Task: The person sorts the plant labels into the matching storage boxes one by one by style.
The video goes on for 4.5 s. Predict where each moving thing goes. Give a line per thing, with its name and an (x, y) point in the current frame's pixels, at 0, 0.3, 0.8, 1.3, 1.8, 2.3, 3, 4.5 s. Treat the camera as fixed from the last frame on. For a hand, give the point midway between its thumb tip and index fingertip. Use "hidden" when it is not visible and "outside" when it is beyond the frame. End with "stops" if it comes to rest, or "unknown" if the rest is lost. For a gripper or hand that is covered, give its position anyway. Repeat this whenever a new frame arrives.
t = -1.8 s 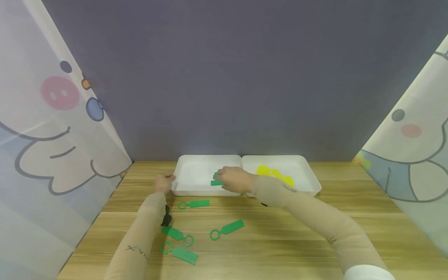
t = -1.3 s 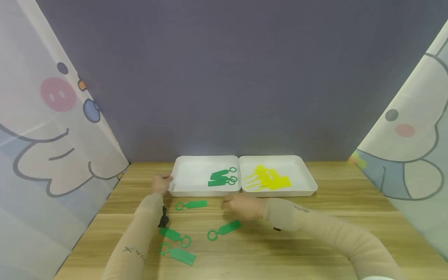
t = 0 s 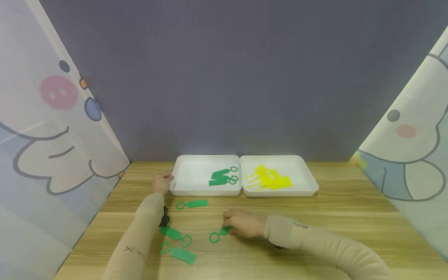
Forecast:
green ring-top plant label: (225, 231) (226, 233) (227, 233) (228, 233) (229, 218) (226, 188) (222, 178) (221, 187)
right hand: (225, 238) (226, 240) (228, 242) (230, 240) (230, 224) (225, 194) (225, 187) (222, 191)

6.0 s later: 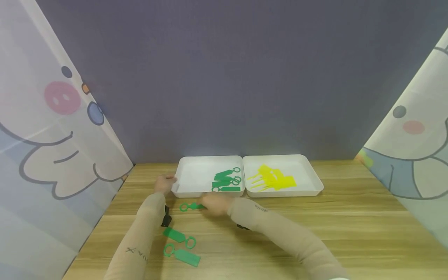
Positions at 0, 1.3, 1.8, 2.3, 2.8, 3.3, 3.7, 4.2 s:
green ring-top plant label: (196, 206) (194, 210) (197, 213) (200, 215) (204, 194) (217, 166) (219, 159) (222, 166)
right hand: (197, 214) (196, 216) (199, 219) (200, 221) (204, 199) (216, 170) (219, 162) (223, 167)

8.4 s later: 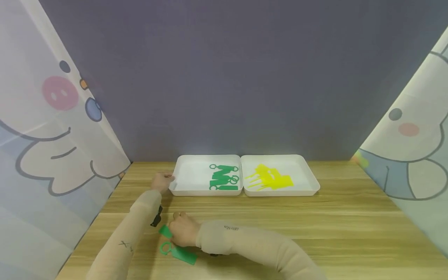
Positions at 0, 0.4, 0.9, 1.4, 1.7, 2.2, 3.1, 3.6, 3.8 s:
green ring-top plant label: (169, 235) (173, 230) (172, 230) (173, 230) (174, 229) (178, 221) (197, 196) (200, 176) (198, 174)
right hand: (170, 245) (177, 238) (176, 237) (175, 236) (175, 238) (178, 231) (196, 204) (199, 181) (197, 179)

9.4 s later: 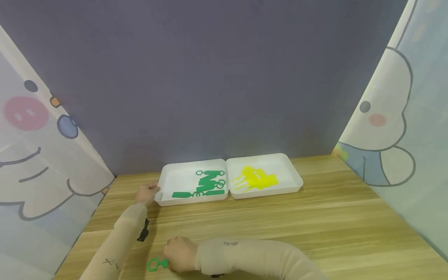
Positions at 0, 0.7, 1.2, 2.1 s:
green ring-top plant label: (165, 264) (172, 256) (184, 204) (189, 179)
right hand: (167, 271) (171, 266) (182, 210) (186, 181)

